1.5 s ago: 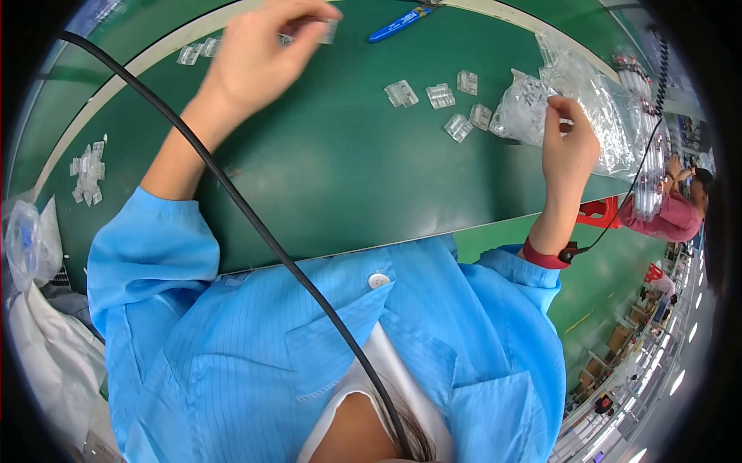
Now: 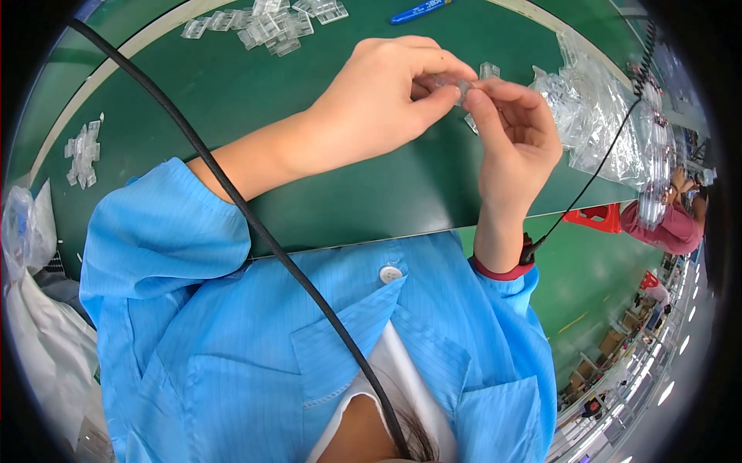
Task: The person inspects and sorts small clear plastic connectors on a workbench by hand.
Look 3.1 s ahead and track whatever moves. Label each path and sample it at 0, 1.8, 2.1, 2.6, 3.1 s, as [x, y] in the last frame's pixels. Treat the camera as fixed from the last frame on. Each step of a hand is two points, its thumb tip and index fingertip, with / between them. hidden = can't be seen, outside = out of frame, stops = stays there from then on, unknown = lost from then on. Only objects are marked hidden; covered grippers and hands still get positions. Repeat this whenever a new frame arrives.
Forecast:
clear plastic connector: [457, 89] [454, 76] [437, 66] [362, 61] [297, 66]
left hand: [451, 90]/[469, 73] [449, 65]/[462, 63] [437, 60]/[453, 53] [390, 36]/[406, 25] [439, 102]/[460, 90]
right hand: [472, 95]/[486, 85] [539, 98]/[548, 89] [559, 110]/[561, 103] [568, 115]/[571, 111] [564, 117]/[568, 114]

